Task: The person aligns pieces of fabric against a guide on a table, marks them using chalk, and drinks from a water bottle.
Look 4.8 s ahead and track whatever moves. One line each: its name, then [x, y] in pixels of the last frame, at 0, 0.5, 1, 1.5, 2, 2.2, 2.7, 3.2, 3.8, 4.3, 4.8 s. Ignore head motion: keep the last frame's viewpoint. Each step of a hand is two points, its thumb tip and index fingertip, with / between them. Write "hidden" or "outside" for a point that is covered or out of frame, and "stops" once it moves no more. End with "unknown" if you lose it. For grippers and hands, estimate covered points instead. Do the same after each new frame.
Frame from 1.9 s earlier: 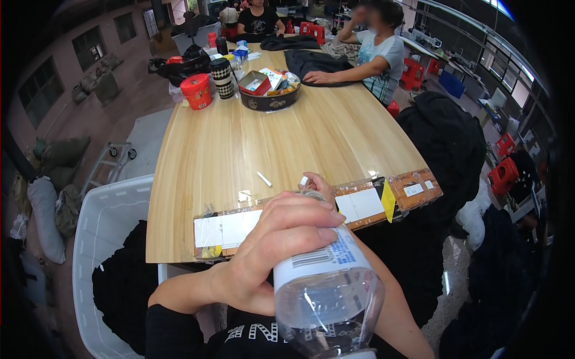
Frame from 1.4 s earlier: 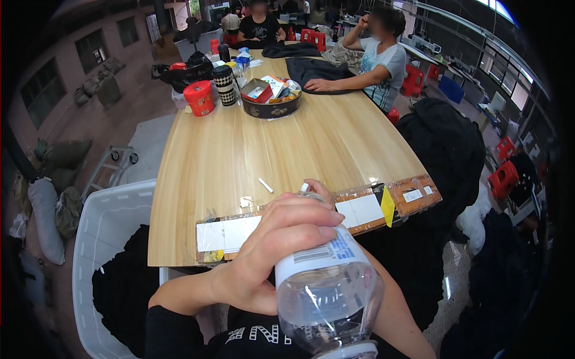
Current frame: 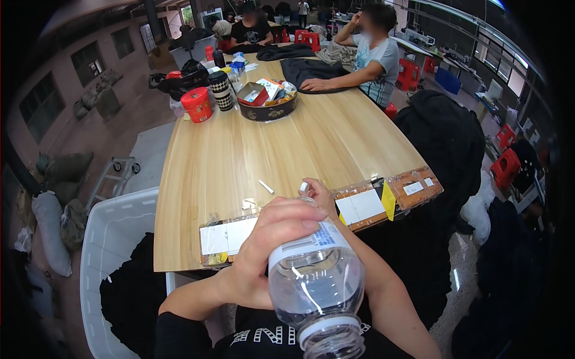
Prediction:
clear plastic water bottle: [313, 267] [319, 262] [324, 257] [321, 255] [318, 253] [312, 252] [301, 253] [299, 253] [289, 254] [301, 250] [297, 251]

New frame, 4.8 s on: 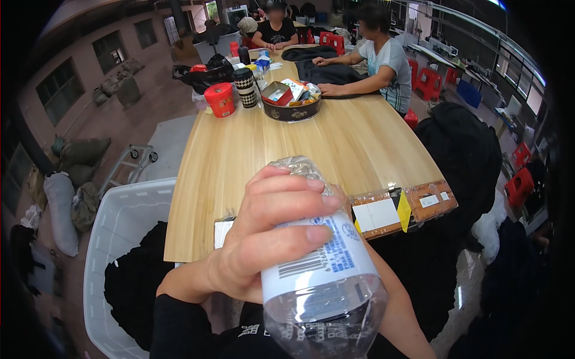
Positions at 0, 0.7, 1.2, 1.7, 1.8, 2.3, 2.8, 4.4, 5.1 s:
clear plastic water bottle: [318, 256] [309, 259] [313, 256] [312, 256] [314, 257] [315, 251] [312, 246] [306, 242] [319, 237]
left hand: [328, 273]/[326, 237] [325, 272]/[320, 243] [329, 271]/[326, 242] [331, 269]/[324, 249] [333, 270]/[325, 252] [337, 262]/[327, 244] [341, 257]/[325, 242] [339, 236]/[309, 257] [348, 223]/[328, 245]

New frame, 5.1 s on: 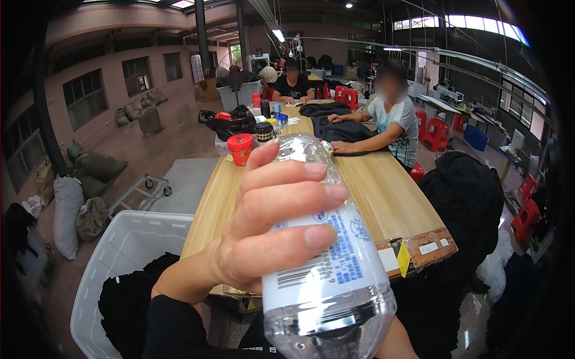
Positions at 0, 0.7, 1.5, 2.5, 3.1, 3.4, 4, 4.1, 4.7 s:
clear plastic water bottle: [322, 248] [318, 243] [292, 268] [291, 294] [292, 292] [291, 279] [290, 270] [289, 265] [245, 167]
white bottle cap: hidden hidden [328, 239] [305, 269] [305, 267] [306, 261] [307, 255] [310, 245] [239, 140]
left hand: [341, 247]/[325, 238] [338, 242]/[318, 235] [300, 298]/[290, 244] [294, 315]/[291, 280] [294, 314]/[296, 279] [291, 299]/[285, 265] [290, 289]/[284, 252] [289, 284]/[282, 248] [256, 168]/[243, 161]

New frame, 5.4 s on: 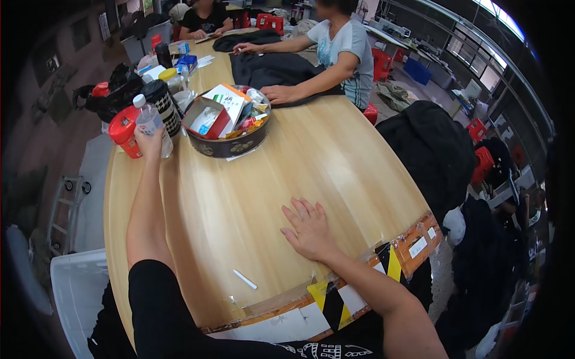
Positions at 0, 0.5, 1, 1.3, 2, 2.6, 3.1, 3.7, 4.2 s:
left hand: [162, 125]/[143, 121] [168, 144]/[145, 137] unknown

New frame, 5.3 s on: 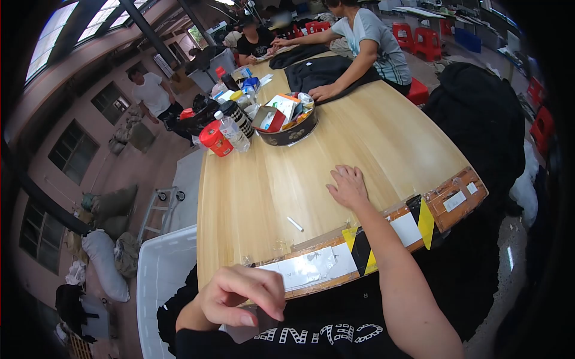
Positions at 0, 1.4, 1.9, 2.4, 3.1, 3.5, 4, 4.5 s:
left hand: [254, 324]/[275, 321] [325, 301]/[315, 283] [324, 298]/[315, 280] [324, 296]/[312, 277] [308, 298]/[301, 282] [275, 317]/[265, 311] [278, 315]/[275, 311] [281, 315]/[281, 314]
right hand: [330, 186]/[334, 173] [330, 186]/[334, 172] [330, 186]/[334, 172] [332, 192]/[334, 186] [424, 308]/[423, 292] [430, 294]/[428, 284] [428, 291]/[419, 278] [427, 292]/[427, 289]

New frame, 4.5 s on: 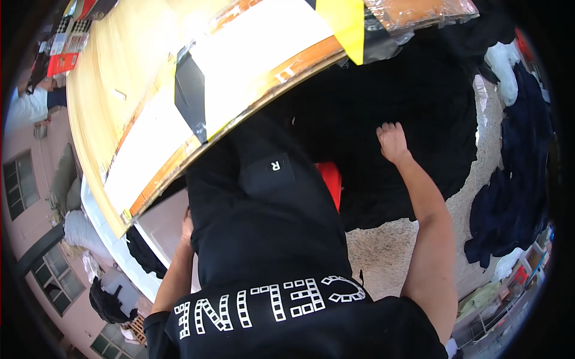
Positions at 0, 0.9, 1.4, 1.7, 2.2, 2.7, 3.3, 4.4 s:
stack of black fabric pieces: [373, 135] [385, 134] [410, 164] [471, 346] [163, 209] [148, 255] [168, 248] [207, 264]
left hand: [192, 206]/[195, 200] [192, 196]/[193, 188] [304, 196]/[291, 133] [307, 332]/[231, 283] [195, 244]/[181, 223] [147, 290]/[117, 273] [153, 290]/[149, 280] [158, 283]/[159, 266]
right hand: [384, 141]/[383, 136] [405, 138]/[404, 124] [487, 221]/[508, 221] unknown

